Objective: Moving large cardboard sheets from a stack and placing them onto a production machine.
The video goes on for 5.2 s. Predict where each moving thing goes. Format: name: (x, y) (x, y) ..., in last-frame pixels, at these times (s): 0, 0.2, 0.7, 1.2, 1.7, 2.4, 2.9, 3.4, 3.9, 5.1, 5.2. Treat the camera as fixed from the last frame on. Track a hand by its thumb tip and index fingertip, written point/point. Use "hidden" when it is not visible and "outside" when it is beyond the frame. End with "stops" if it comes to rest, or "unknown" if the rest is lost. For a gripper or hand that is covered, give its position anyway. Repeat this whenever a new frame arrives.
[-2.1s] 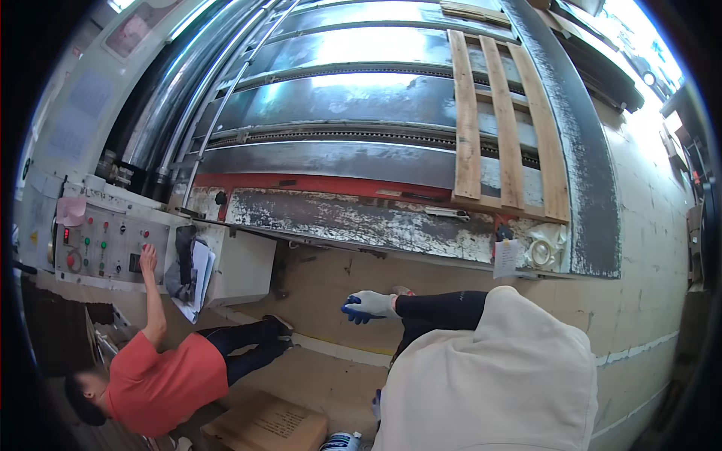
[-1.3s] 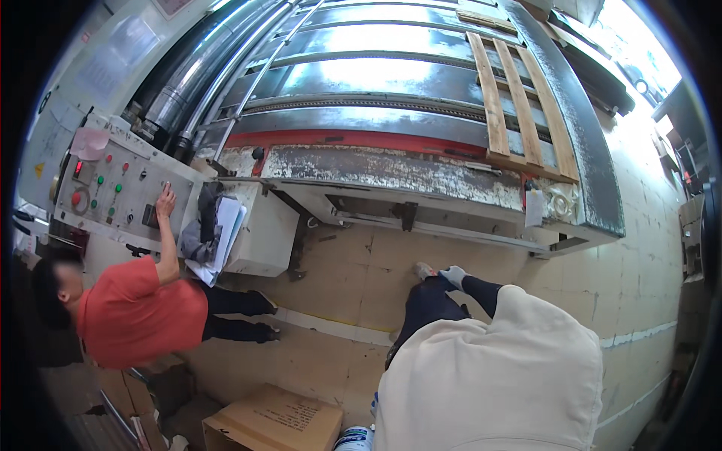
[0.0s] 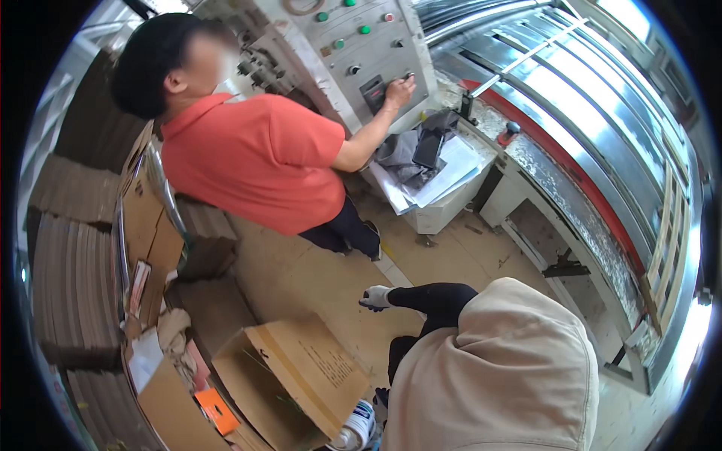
left hand: (354, 397)/(359, 401) (347, 378)/(351, 383) (310, 348)/(314, 352) (305, 354)/(308, 359) (269, 328)/(277, 329) (223, 296)/(230, 299) (224, 292)/(229, 297) (200, 235)/(202, 241) (189, 229)/(193, 232) (181, 140)/(182, 143) (183, 137)/(184, 139)
right hand: (363, 300)/(373, 307) (381, 288)/(388, 294) (457, 307)/(454, 313) (422, 322)/(419, 329) (383, 301)/(386, 306) (290, 236)/(293, 241) (285, 228)/(287, 231) (254, 203)/(256, 208) (236, 154)/(237, 157) (225, 106)/(224, 109) (228, 110)/(228, 113)

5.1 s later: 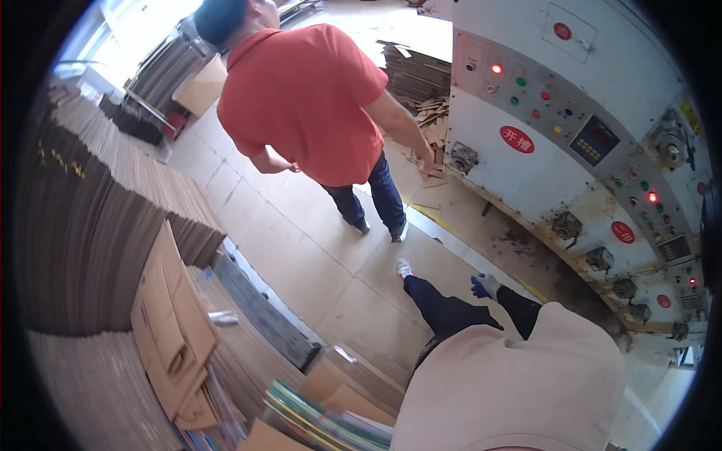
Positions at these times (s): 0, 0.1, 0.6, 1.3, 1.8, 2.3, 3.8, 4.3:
small cardboard offcut strip: hidden hidden hidden hidden hidden hidden (409, 61) (373, 82)
left hand: (366, 371)/(370, 373) (361, 359)/(365, 362) (307, 316)/(311, 322) (272, 223)/(273, 231) (258, 178)/(261, 184) (231, 159)/(233, 165) (289, 59)/(287, 63) (312, 46)/(309, 50)
right hand: (471, 277)/(471, 282) (465, 278)/(465, 283) (375, 181)/(376, 190) (399, 218)/(396, 223) (327, 146)/(329, 151) (294, 105)/(295, 110) (408, 59)/(409, 65) (377, 82)/(378, 84)

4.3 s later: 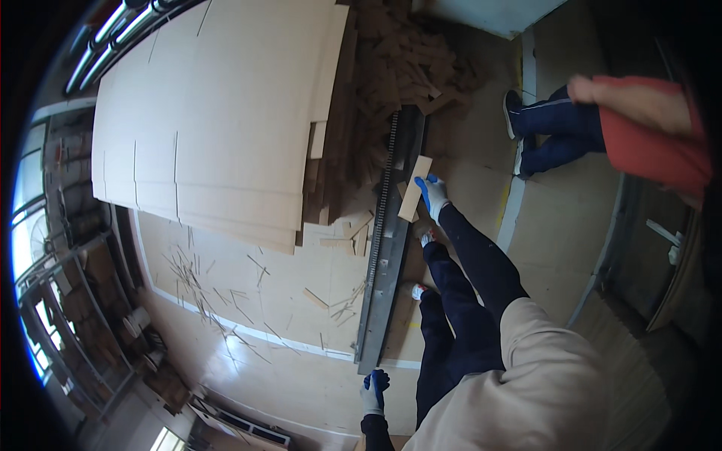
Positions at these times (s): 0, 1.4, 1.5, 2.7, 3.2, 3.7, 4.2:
left hand: (374, 373)/(381, 372) (397, 366)/(403, 362) (390, 359)/(397, 355) (405, 358)/(412, 357) (451, 371)/(456, 367) (495, 387)/(501, 385) (511, 397)/(516, 393)
right hand: (416, 175)/(416, 174) (430, 221)/(431, 218) (456, 225)/(458, 222) (537, 276)/(539, 276) (535, 233)/(538, 237) (533, 268)/(534, 263) (480, 356)/(486, 357)

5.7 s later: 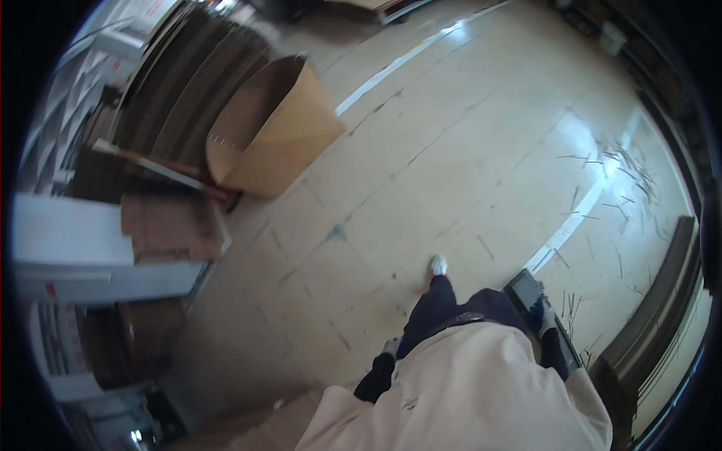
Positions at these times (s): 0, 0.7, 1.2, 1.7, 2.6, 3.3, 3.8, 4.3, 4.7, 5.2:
bunch of large slotted cardboard sheets: (683, 344) (683, 344) (683, 344) (683, 344) (683, 344) (683, 344) (683, 344) (683, 344) (683, 344) (684, 303)
left hand: (405, 331)/(401, 336) (417, 164)/(415, 172) (477, 114)/(473, 125) (534, 52)/(530, 57) (625, 72)/(621, 70) (686, 115)/(683, 116) unknown
right hand: (543, 297)/(538, 303) (541, 225)/(536, 227) (582, 150)/(579, 156) (608, 147)/(604, 148) (656, 148)/(654, 146) (681, 176)/(680, 173) (706, 212)/(705, 209) unknown

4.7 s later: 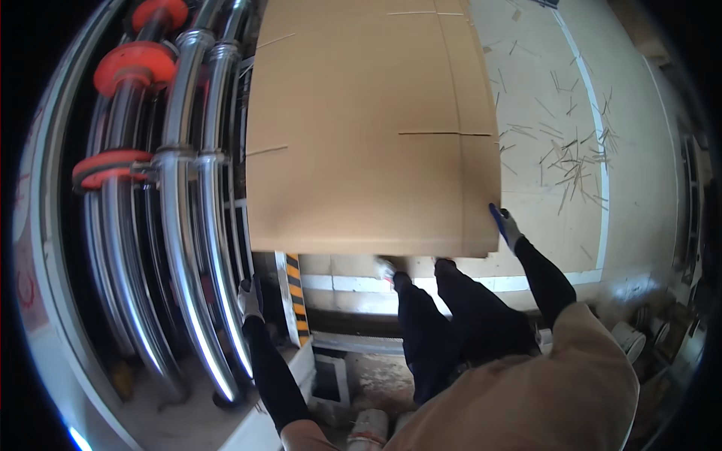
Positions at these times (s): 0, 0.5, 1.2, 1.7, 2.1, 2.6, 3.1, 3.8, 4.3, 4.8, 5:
bunch of large slotted cardboard sheets: (367, 96) (370, 118) (358, 140) (365, 120) (368, 101) (368, 107) (364, 103) (360, 84) (356, 92) (348, 99) (351, 98)
left hand: (256, 273)/(252, 276) (247, 213)/(258, 213) (242, 228)/(254, 230) (246, 220)/(256, 221) (241, 207)/(251, 212) (260, 216)/(267, 220) (262, 215)/(264, 213) (243, 198)/(265, 204) (246, 194)/(260, 201) (236, 218)/(244, 203) (248, 207)/(238, 217)
right hand: (498, 209)/(494, 212) (516, 210)/(513, 208) (510, 217)/(497, 215) (492, 217)/(493, 216) (461, 217)/(488, 208) (493, 204)/(482, 204) (482, 212)/(485, 208) (483, 204)/(482, 200) (468, 212)/(471, 207) (485, 207)/(473, 205) (478, 211)/(471, 208)

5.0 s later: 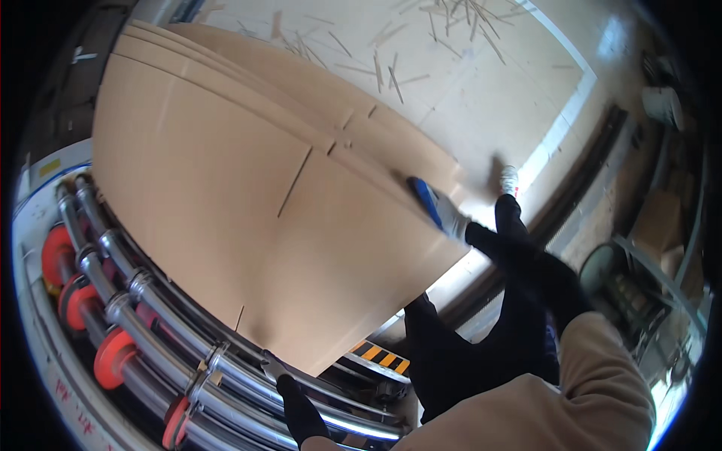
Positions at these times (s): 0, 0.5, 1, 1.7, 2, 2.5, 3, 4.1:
bunch of large slotted cardboard sheets: (237, 192) (229, 191) (229, 191) (229, 191) (229, 191) (148, 127) (146, 105) (124, 125)
left hand: (266, 350)/(270, 359) (483, 211)/(468, 209) (416, 91)/(415, 104) (180, 16)/outside (161, 30)/(170, 13) (151, 33)/(163, 28) (149, 32)/(159, 37) (150, 32)/(154, 39)
right hand: (424, 186)/(416, 182) (590, 148)/(583, 143) (610, 46)/(605, 51) outside unknown

